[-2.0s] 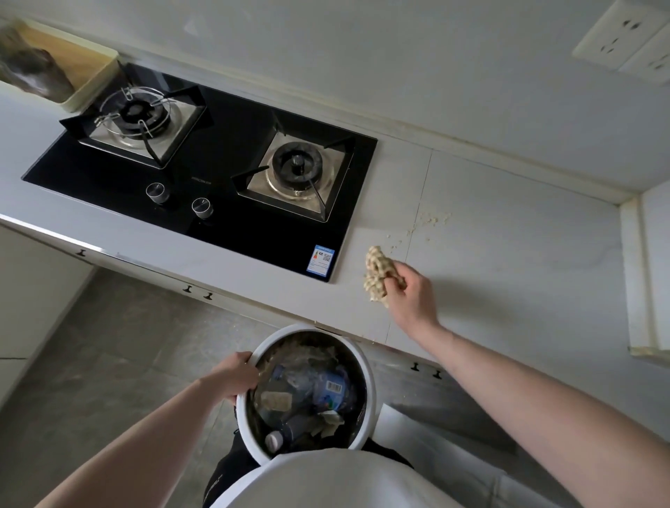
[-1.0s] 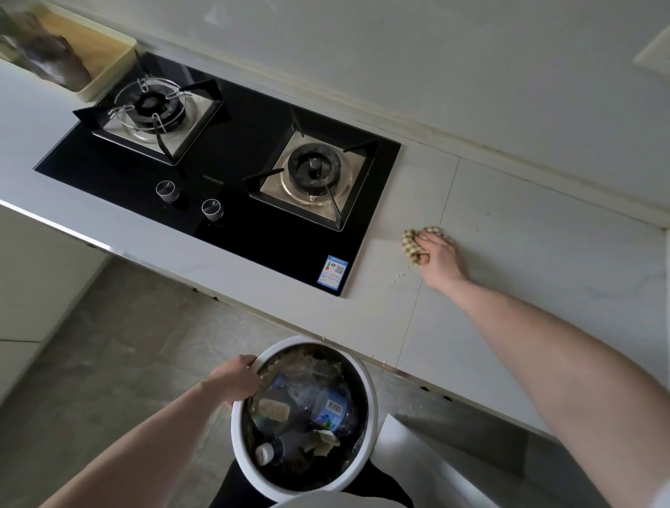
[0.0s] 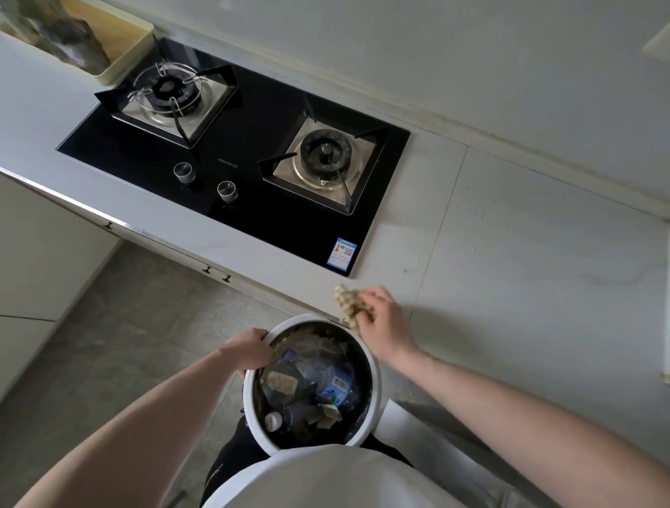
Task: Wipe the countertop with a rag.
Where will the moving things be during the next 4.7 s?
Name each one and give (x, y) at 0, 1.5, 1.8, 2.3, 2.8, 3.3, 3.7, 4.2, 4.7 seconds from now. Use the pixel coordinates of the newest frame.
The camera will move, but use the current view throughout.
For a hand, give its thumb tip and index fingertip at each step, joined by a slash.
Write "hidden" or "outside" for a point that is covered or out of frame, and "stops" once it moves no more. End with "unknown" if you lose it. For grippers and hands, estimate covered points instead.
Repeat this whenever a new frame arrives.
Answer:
yellow checkered rag: (350, 305) (396, 297) (339, 345) (392, 322) (507, 238) (505, 206) (465, 185) (380, 266) (342, 328)
left hand: (265, 352)/(277, 350) (267, 361)/(282, 357) (268, 365)/(284, 360) (267, 367)/(284, 359) (263, 361)/(280, 358) (257, 359)/(273, 348) (252, 360)/(268, 348) (259, 364)/(276, 359) (264, 369)/(277, 363)
right hand: (361, 310)/(354, 297) (405, 307)/(400, 295) (348, 348)/(340, 345) (396, 329)/(394, 322) (510, 246)/(511, 244) (502, 218)/(516, 207) (461, 191)/(470, 176) (389, 273)/(382, 261) (353, 331)/(342, 317)

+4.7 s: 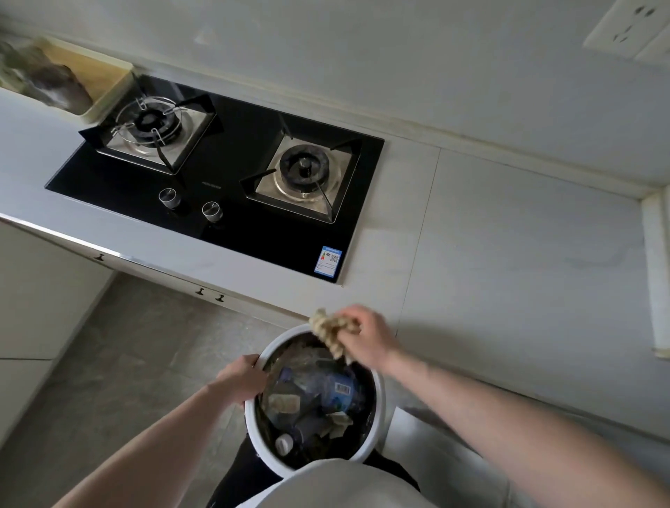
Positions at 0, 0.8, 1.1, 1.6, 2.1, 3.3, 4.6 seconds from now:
yellow checkered rag: (331, 332) (465, 235) (421, 263) (318, 382) (429, 274) (524, 348) (383, 284)
round white-rimmed trash bin: (315, 402) (314, 401) (314, 401) (319, 405) (318, 405) (321, 408) (352, 411)
left hand: (258, 381)/(271, 374) (254, 380)/(270, 372) (253, 379)/(270, 372) (259, 385)/(273, 377) (256, 388)/(272, 380) (272, 384)/(278, 378) (290, 402)/(297, 389)
right hand: (342, 334)/(330, 322) (460, 249)/(467, 232) (427, 277)/(428, 262) (329, 382)/(324, 375) (436, 285)/(439, 274) (533, 365)/(536, 351) (398, 303)/(389, 280)

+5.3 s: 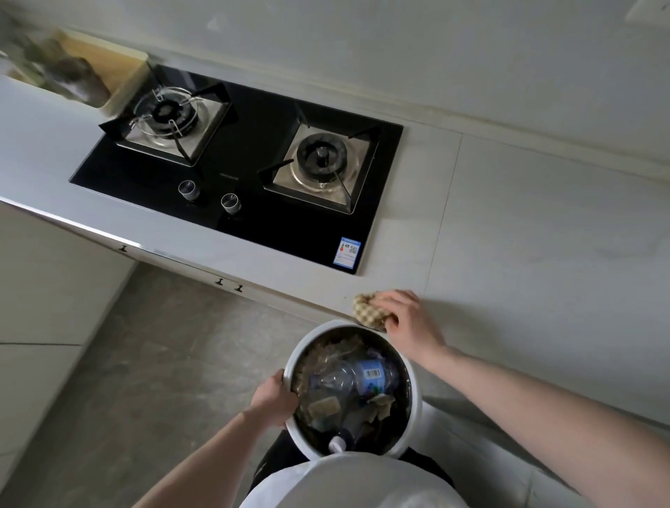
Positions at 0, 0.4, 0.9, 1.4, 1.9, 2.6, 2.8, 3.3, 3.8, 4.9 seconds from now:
yellow checkered rag: (368, 311) (333, 286) (393, 329) (448, 239) (402, 291) (410, 298) (496, 256) (619, 291) (519, 176) (359, 344)
left hand: (288, 399)/(295, 386) (289, 397)/(294, 383) (292, 395)/(295, 380) (291, 398)/(293, 380) (294, 400)/(298, 381) (302, 389)/(298, 381) (305, 391)/(300, 383) (306, 389)/(304, 383) (297, 388)/(301, 376) (297, 389)/(304, 383)
right hand: (392, 317)/(373, 301) (348, 288)/(334, 281) (414, 335)/(395, 320) (430, 256)/(437, 245) (414, 302)/(404, 292) (423, 307)/(415, 301) (508, 273)/(502, 262) (600, 301)/(618, 295) (496, 190)/(509, 171) (383, 345)/(360, 338)

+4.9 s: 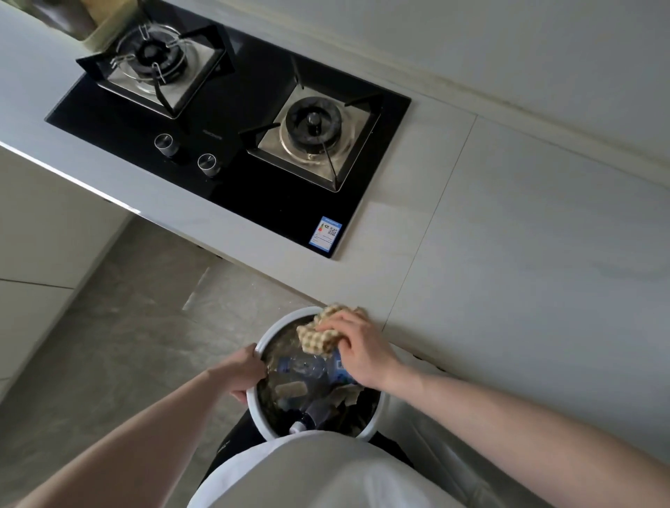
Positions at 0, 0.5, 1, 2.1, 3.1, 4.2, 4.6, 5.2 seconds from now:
yellow checkered rag: (319, 333) (463, 260) (331, 375) (382, 299) (200, 231) (154, 174) (47, 158) outside
round white-rimmed trash bin: (317, 378) (320, 382) (319, 381) (277, 366) (155, 301) (70, 257) (52, 248) outside
left hand: (254, 368)/(264, 363) (256, 371)/(266, 368) (259, 370)/(265, 367) (217, 371)/(221, 372) (95, 317)/(104, 315) (14, 261)/(23, 263) outside/(6, 259) outside
right hand: (344, 338)/(321, 327) (450, 277)/(457, 260) (343, 367)/(336, 365) (391, 305)/(392, 296) (211, 231)/(210, 223) (160, 176)/(162, 168) (54, 161)/(56, 157) outside

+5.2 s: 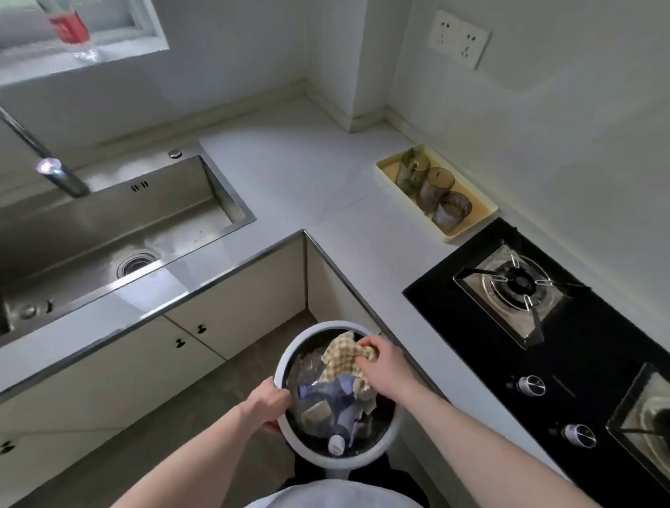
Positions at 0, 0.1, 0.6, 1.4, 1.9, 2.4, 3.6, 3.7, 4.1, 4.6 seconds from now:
yellow checkered rag: (347, 360) (343, 346) (333, 333) (321, 365) (312, 363) (266, 343) outside outside outside outside
round white-rimmed trash bin: (339, 395) (326, 389) (286, 380) (290, 382) (287, 377) (287, 377) hidden hidden hidden hidden
left hand: (290, 399)/(292, 400) (276, 402)/(280, 399) (249, 397)/(247, 399) (262, 390)/(260, 386) (269, 385)/(265, 384) (212, 375)/(214, 359) outside outside outside outside
right hand: (358, 360)/(355, 351) (356, 348)/(354, 340) (341, 335)/(340, 331) (327, 368)/(327, 362) (318, 367)/(318, 360) (279, 348)/(275, 340) outside outside outside outside

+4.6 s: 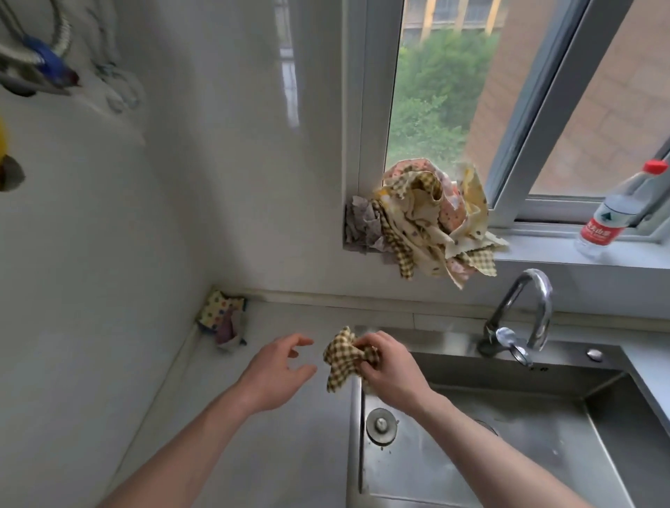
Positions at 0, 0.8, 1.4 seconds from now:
yellow checkered rag: (348, 358) (246, 316) (240, 310)
left hand: (316, 362)/(313, 338) (236, 315)/(236, 309) (239, 337)/(239, 315)
right hand: (360, 364)/(354, 349) (322, 343)/(319, 325) (325, 362)/(321, 344)

